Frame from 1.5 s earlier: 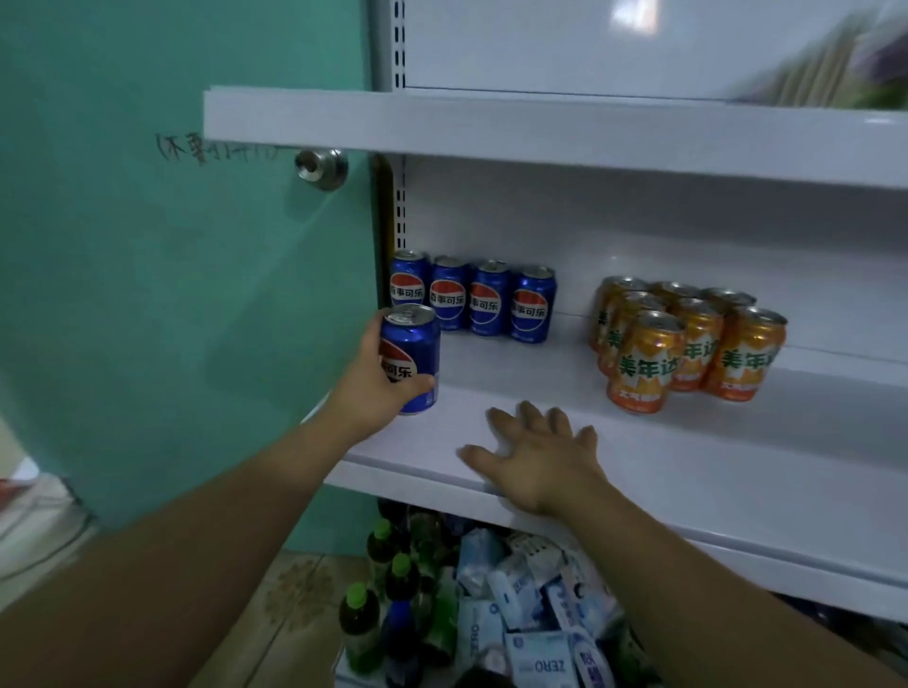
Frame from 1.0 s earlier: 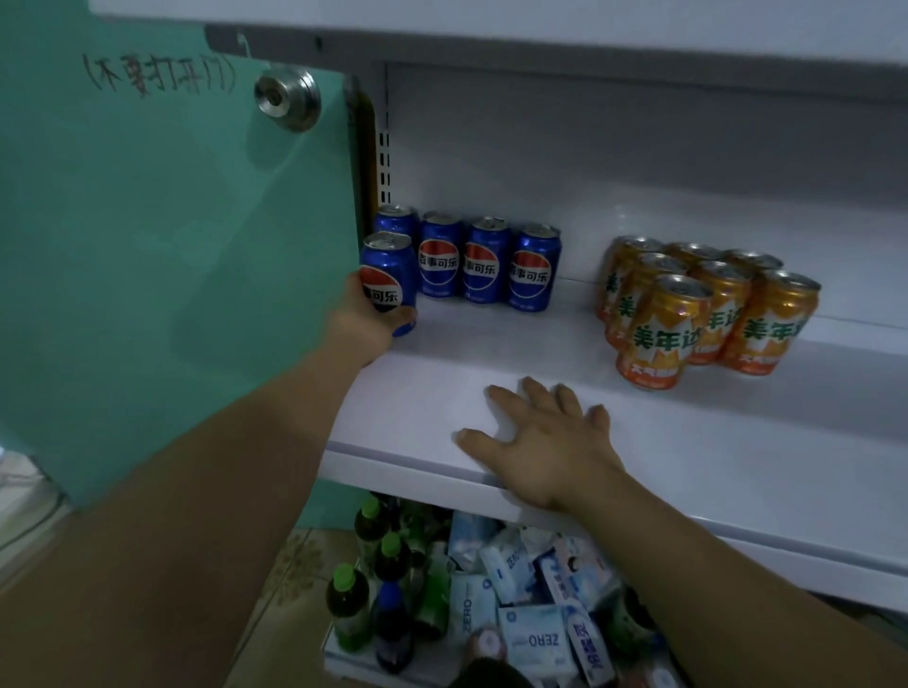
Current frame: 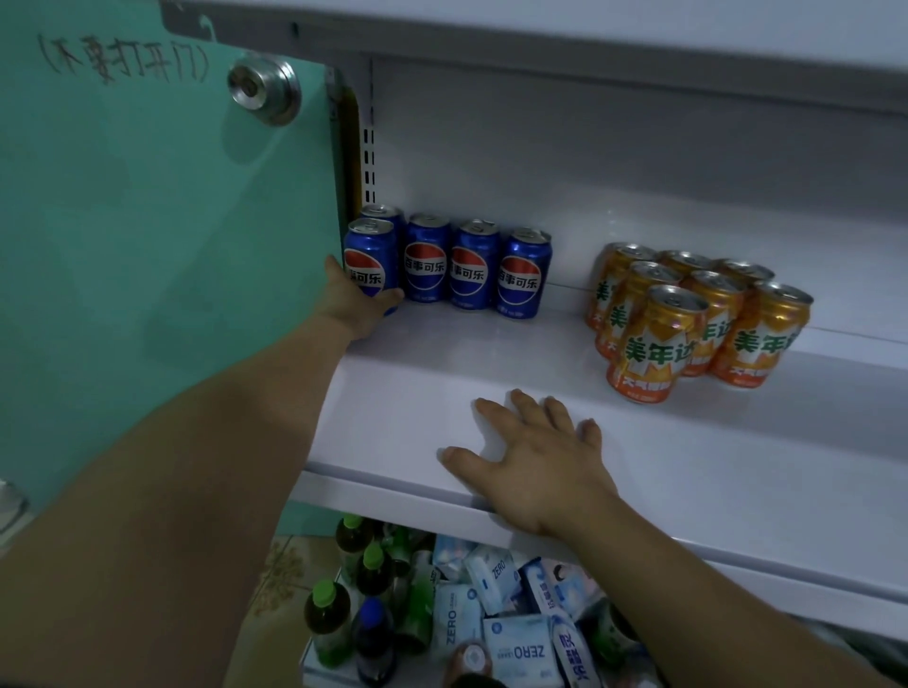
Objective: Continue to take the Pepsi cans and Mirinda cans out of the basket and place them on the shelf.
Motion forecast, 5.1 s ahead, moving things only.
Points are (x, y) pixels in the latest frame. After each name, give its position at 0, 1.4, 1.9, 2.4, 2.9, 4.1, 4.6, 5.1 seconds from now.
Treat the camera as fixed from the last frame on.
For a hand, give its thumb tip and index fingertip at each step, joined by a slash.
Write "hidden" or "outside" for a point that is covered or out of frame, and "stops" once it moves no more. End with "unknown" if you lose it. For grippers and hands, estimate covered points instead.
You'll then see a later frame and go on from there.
orange Mirinda can: hidden outside outside outside outside outside (738, 394) (717, 355)

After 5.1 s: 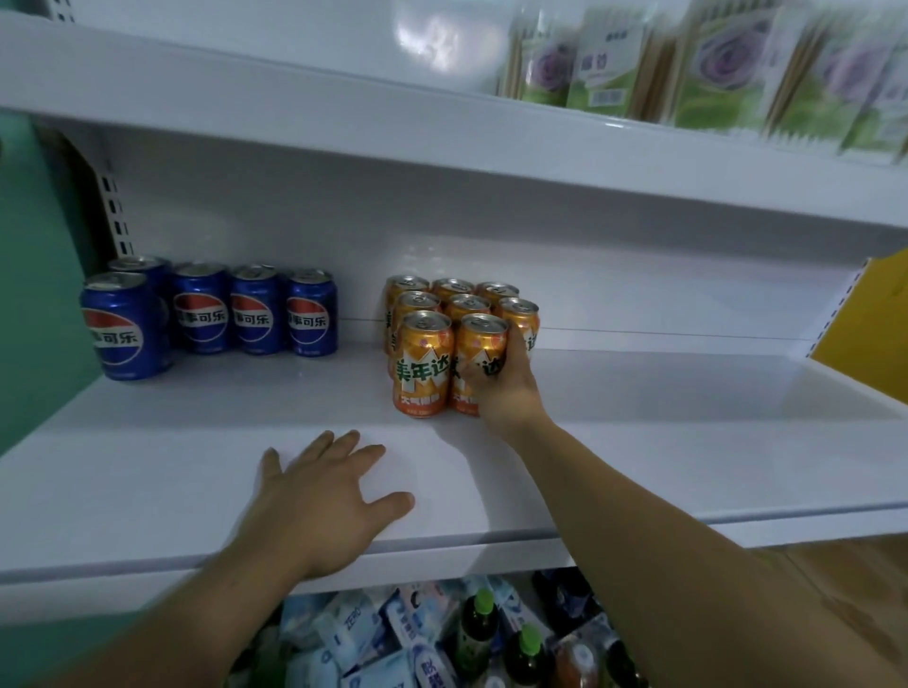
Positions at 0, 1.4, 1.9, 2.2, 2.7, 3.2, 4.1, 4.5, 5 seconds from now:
orange Mirinda can: outside outside outside outside outside outside outside outside (819, 535)
left hand: (410, 486)/(382, 431) outside outside outside outside outside outside outside (813, 607)/(777, 533)

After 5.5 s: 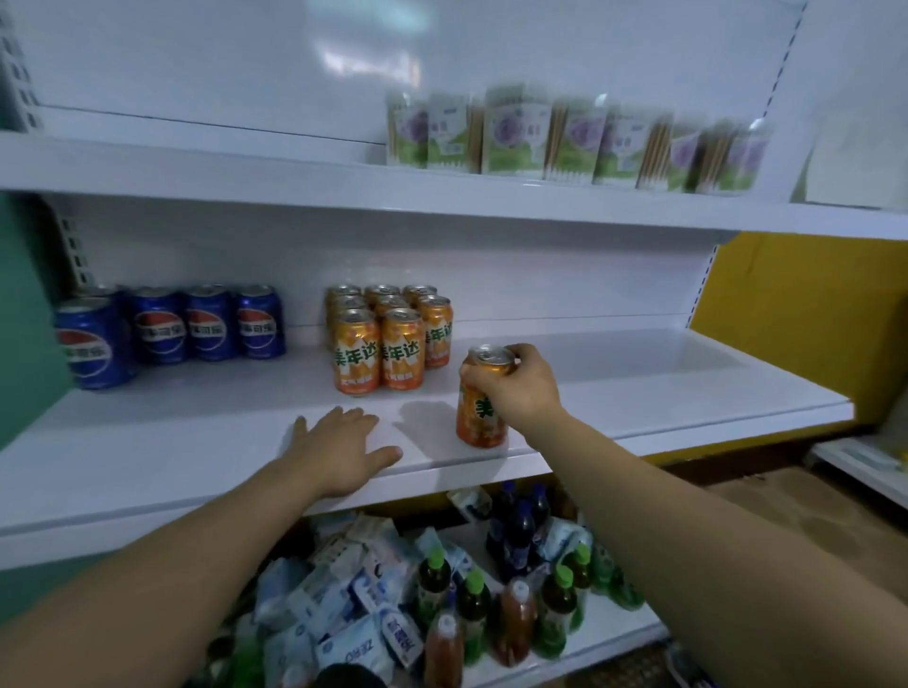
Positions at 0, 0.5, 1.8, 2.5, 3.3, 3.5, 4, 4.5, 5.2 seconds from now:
orange Mirinda can: (485, 396) (455, 363) (446, 342) stops
blue Pepsi can: outside outside outside outside outside outside outside outside (858, 540)
left hand: (402, 444)/(377, 408) (399, 445)/(374, 409) (406, 445)/(380, 408) outside outside outside/(740, 657) outside/(702, 662) outside/(715, 667) (842, 592)/(817, 521)
right hand: (461, 365)/(500, 348) (435, 360)/(471, 327) (470, 360)/(505, 324) outside outside outside outside outside (881, 513)/outside

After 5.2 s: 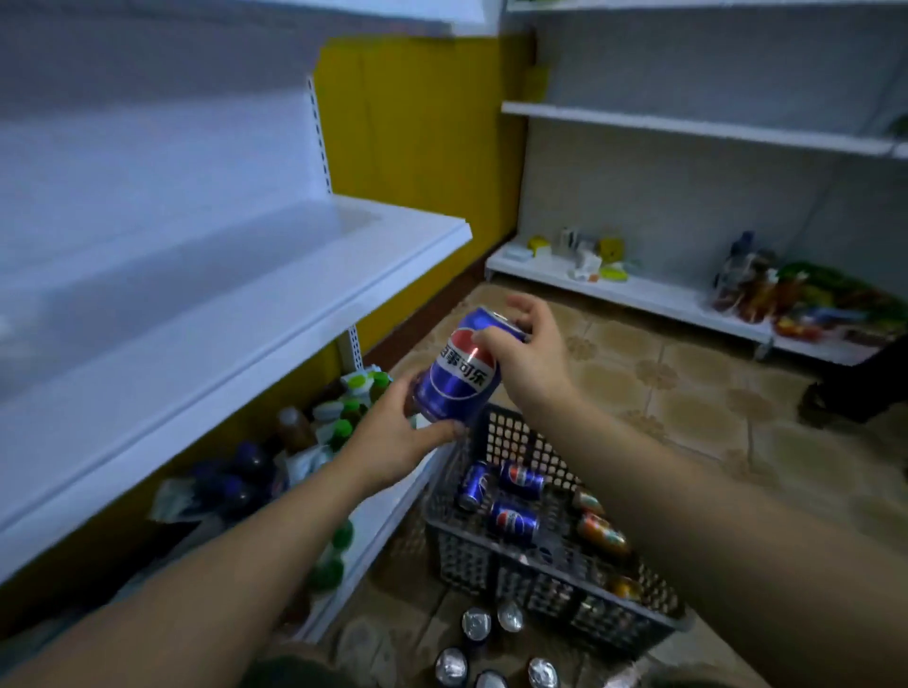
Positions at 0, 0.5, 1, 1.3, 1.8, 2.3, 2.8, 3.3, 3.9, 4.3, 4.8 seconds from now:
blue Pepsi can: (465, 367) (19, 419) outside hidden hidden hidden hidden hidden hidden hidden hidden
left hand: (469, 421)/(438, 364) (101, 544)/(3, 427) outside unknown
right hand: (473, 332)/(498, 297) outside/(41, 269) unknown

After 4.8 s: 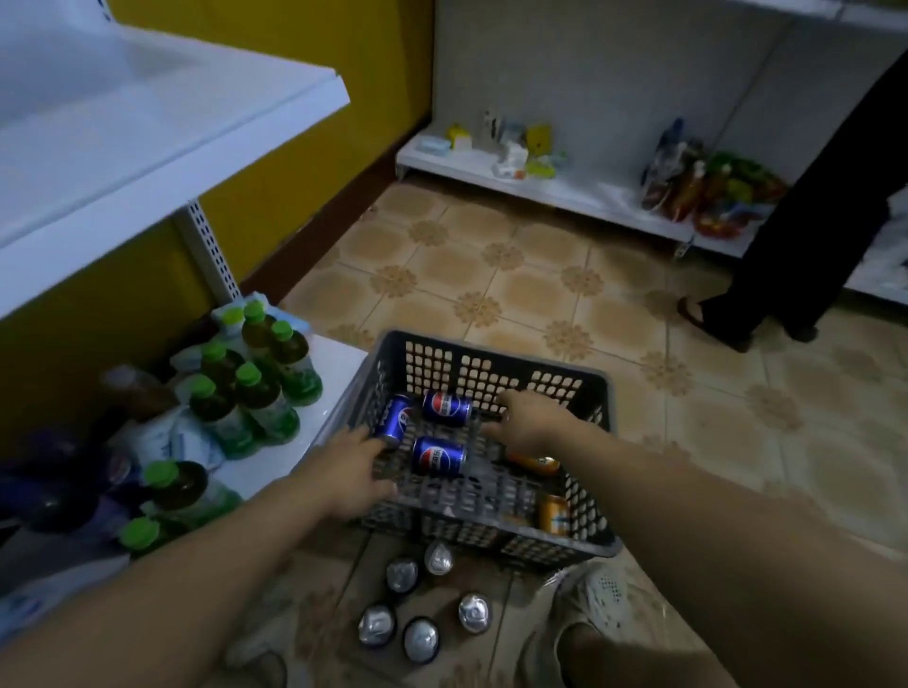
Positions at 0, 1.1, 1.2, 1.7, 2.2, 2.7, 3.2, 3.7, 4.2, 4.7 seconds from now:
blue Pepsi can: (438, 457) (432, 445) (427, 434) (300, 396) hidden hidden hidden hidden hidden hidden
left hand: (403, 480)/(391, 428) (388, 461)/(377, 439) (389, 448)/(377, 420) (312, 392)/(261, 286) unknown
right hand: (481, 425)/(501, 398) (424, 450)/(441, 454) (421, 444)/(433, 444) (280, 486)/(316, 409) unknown

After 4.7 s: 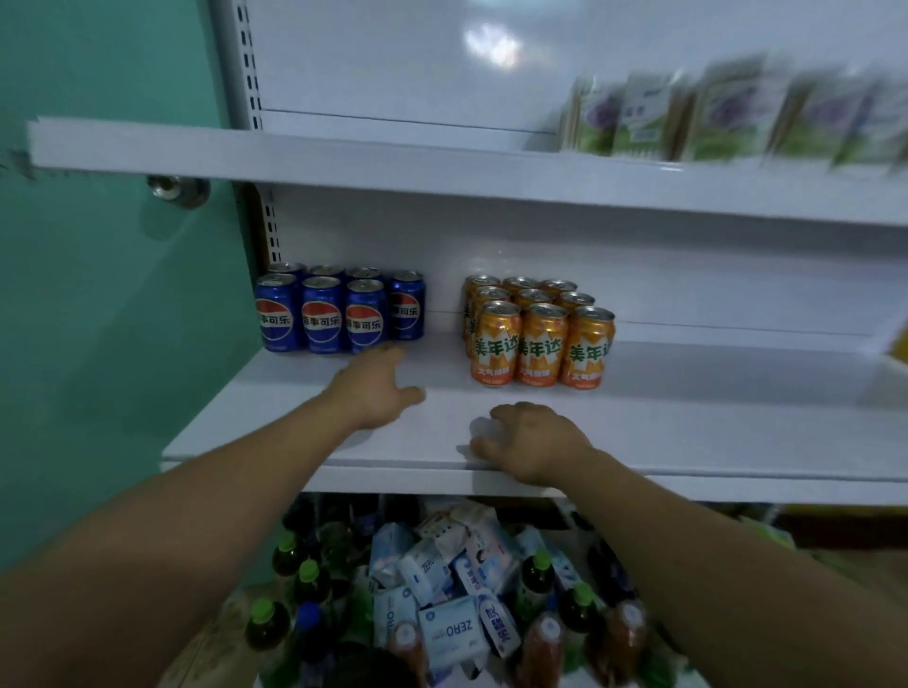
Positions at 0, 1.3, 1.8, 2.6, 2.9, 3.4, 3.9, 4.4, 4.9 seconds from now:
orange Mirinda can: outside outside outside outside outside outside (860, 444) (550, 392) (516, 392)
left hand: (425, 390)/(403, 343) outside outside outside outside outside (864, 481)/(867, 484) (525, 429)/(516, 417) (452, 434)/(429, 399)
right hand: (469, 438)/(492, 413) outside outside outside outside outside (905, 393)/(877, 374) (545, 366)/(567, 332) (508, 377)/(544, 335)

